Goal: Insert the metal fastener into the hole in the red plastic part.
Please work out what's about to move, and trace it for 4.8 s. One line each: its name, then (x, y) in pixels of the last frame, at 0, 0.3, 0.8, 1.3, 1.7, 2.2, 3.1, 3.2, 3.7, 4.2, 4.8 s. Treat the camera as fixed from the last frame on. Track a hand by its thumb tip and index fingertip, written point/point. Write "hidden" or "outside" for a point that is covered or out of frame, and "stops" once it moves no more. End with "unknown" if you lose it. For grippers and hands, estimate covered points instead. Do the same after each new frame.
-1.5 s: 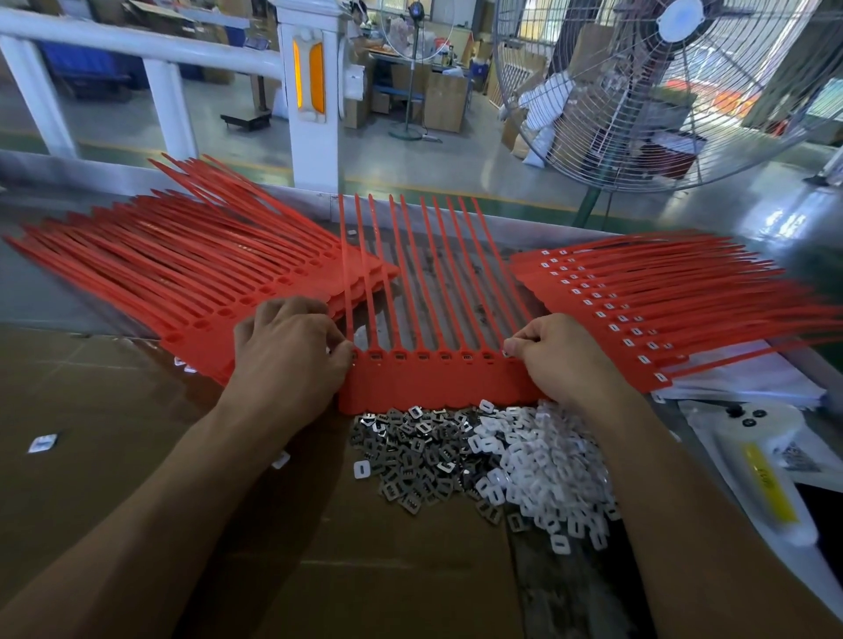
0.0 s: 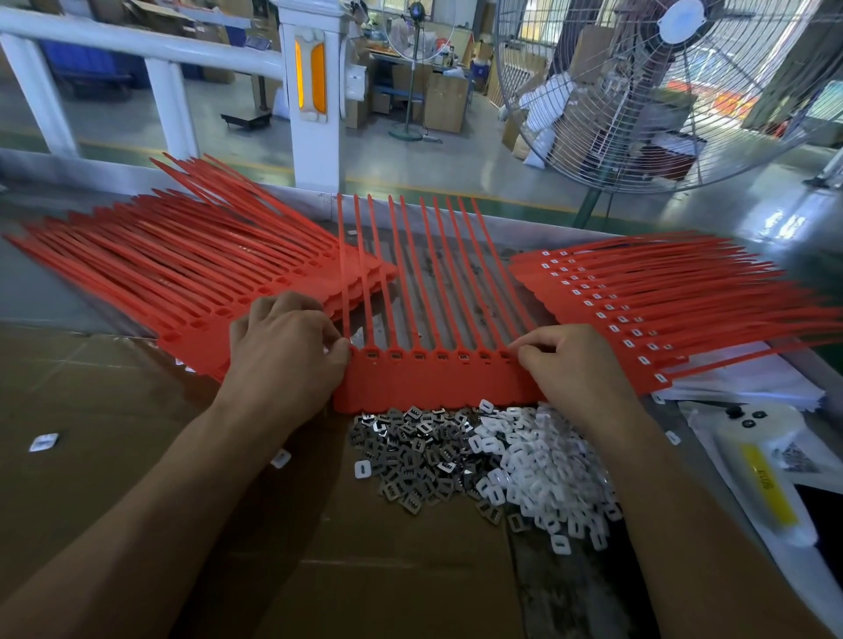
small metal fastener: hidden hidden hidden hidden (395, 415) (423, 376) (518, 350) (517, 352) (517, 351) hidden hidden
right hand: (523, 345)/(504, 345) (487, 352)/(481, 355) (415, 410)/(409, 399) (415, 412)/(412, 412) (399, 416)/(389, 405) (426, 379)/(425, 373) (524, 337)/(516, 346) (523, 340)/(514, 347) (520, 338)/(518, 342) (474, 349)/(474, 351) (418, 417)/(417, 420)

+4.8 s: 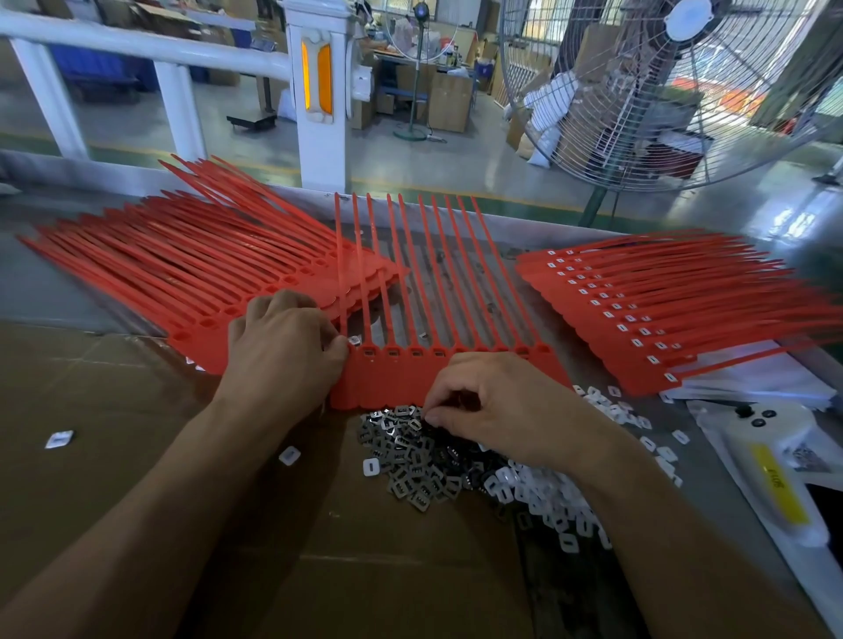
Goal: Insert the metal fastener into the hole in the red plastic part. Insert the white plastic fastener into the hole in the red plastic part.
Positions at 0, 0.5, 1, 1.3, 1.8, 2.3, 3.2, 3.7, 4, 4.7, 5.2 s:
small metal fastener: (424, 418) (426, 411) (443, 395) (441, 397) (542, 342) (539, 349) (541, 348) hidden hidden hidden hidden
white plastic fastener: hidden hidden hidden hidden hidden hidden hidden hidden (490, 419) (453, 353) (438, 360)
left hand: (345, 332)/(339, 336) (346, 332)/(339, 333) (346, 332)/(340, 332) (345, 332)/(338, 333) (346, 334)/(339, 334) (344, 332)/(337, 336) (342, 331)/(337, 334) (347, 333)/(341, 336) (349, 332)/(340, 334) (449, 373)/(439, 358) (437, 365)/(433, 355)
right hand: (425, 415)/(424, 418) (428, 406)/(426, 404) (446, 388)/(443, 386) (444, 394)/(441, 390) (552, 331)/(542, 337) (544, 336)/(539, 348) (544, 331)/(537, 340) (502, 429)/(497, 411) (487, 427)/(485, 410) (461, 348)/(456, 350) (451, 348)/(448, 342)

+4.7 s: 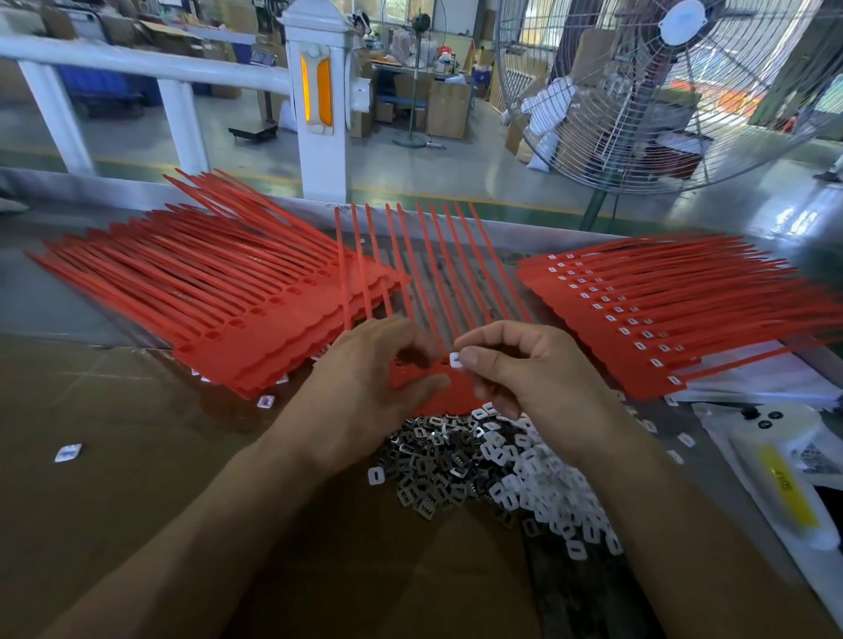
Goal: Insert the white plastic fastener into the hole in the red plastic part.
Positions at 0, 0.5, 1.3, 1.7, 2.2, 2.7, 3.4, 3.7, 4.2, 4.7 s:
white plastic fastener: (456, 360) (440, 367) (350, 362) (352, 361) (354, 364) (357, 365) (362, 367) stops
left hand: (452, 380)/(442, 365) (440, 373)/(435, 362) (358, 355)/(352, 344) (346, 330)/(336, 352) (356, 346)/(344, 371) (369, 348)/(348, 369) (374, 350)/(355, 374) (370, 341)/(357, 377) (364, 353)/(356, 381) (367, 359)/(355, 388)
right hand: (463, 355)/(458, 357) (454, 355)/(451, 349) (474, 392)/(478, 395) (485, 388)/(488, 392) (483, 400)/(489, 402) (484, 396)/(490, 402) (487, 396)/(490, 402) (478, 408)/(480, 404) (474, 409)/(479, 411) (475, 411)/(483, 411)

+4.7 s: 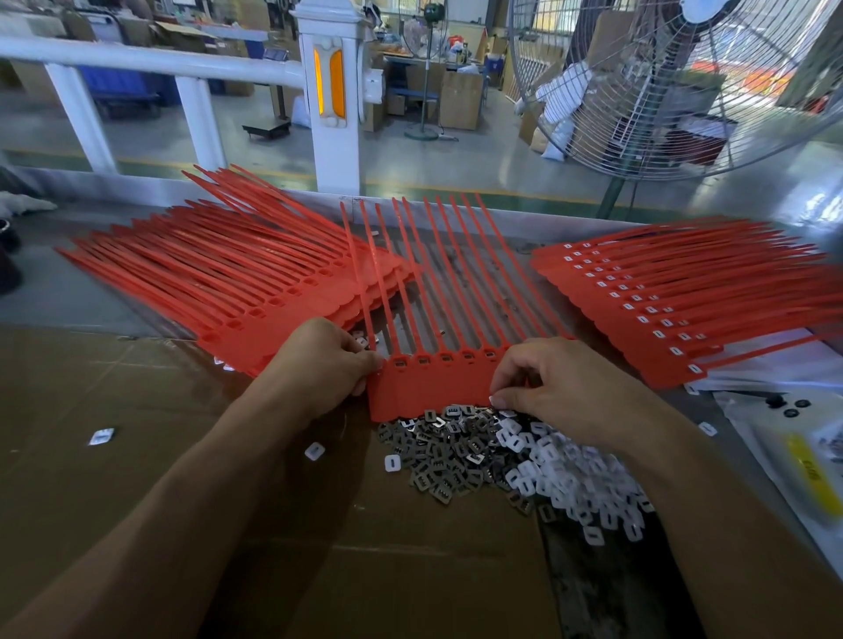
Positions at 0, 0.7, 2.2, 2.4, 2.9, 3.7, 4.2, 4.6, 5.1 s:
white plastic fastener: (491, 398) hidden (411, 357) (402, 357) (401, 364) stops
white plastic fastener: hidden hidden hidden hidden hidden hidden (509, 397) (499, 396) (442, 343)
left hand: (381, 349)/(370, 378) (364, 336)/(367, 362) (385, 348)/(375, 367) stops
right hand: (489, 400)/(497, 400) (486, 401)/(495, 395) (409, 343)/(411, 352) (399, 337)/(398, 349) (397, 347)/(400, 350) (401, 371)/(395, 366) (516, 391)/(519, 395) (493, 389)/(504, 390) (445, 342)/(442, 344)

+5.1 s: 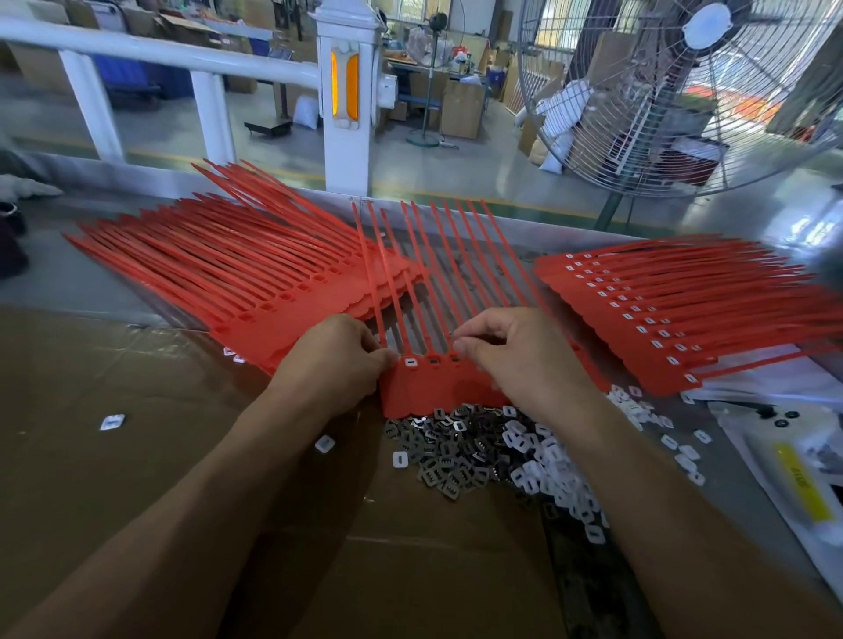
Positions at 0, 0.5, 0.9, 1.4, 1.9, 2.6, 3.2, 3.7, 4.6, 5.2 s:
white plastic fastener: (452, 343) (436, 354) stops
left hand: (396, 347)/(384, 363) (397, 347)/(385, 363) (399, 348)/(387, 359) (398, 347)/(386, 360) (397, 348)/(382, 365) (399, 348)/(385, 361) (399, 348)/(385, 361) (398, 348)/(386, 360) (392, 339)/(382, 350) (392, 309)/(398, 329)
right hand: (455, 342)/(452, 344) (437, 341)/(435, 350) (430, 349)/(430, 351) (442, 357)/(421, 350) (541, 377)/(540, 379) (519, 370)/(525, 374) (467, 342)/(460, 339) (464, 352)/(452, 335) (451, 351)/(440, 335) (451, 348)/(442, 332)

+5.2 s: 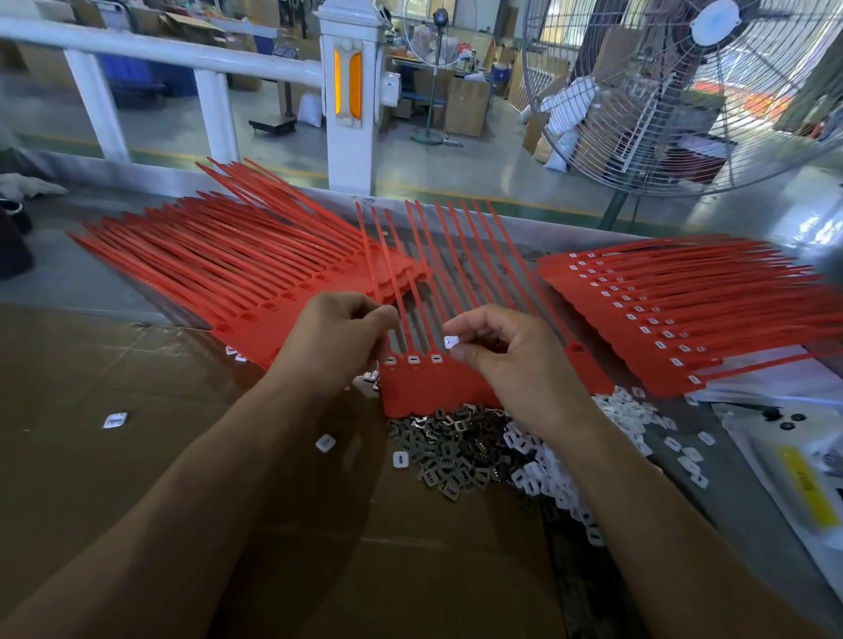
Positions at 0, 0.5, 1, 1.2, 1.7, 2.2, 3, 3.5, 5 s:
white plastic fastener: (450, 341) (434, 349) hidden hidden hidden hidden hidden hidden hidden
white plastic fastener: (400, 458) (400, 458) (398, 459) (397, 460) (397, 466) (434, 348) (450, 355) stops
left hand: (393, 309)/(398, 329) (437, 341)/(431, 348) (375, 337)/(365, 344) (368, 342)/(367, 342) (403, 343)/(384, 345) (392, 342)/(379, 354) stops
right hand: (452, 348)/(442, 332) (432, 353)/(430, 332) (399, 465)/(383, 451) (391, 464)/(381, 450) (395, 468)/(380, 455) (442, 353)/(430, 344) (449, 354)/(444, 344) (457, 360)/(442, 348) (506, 440)/(500, 414)

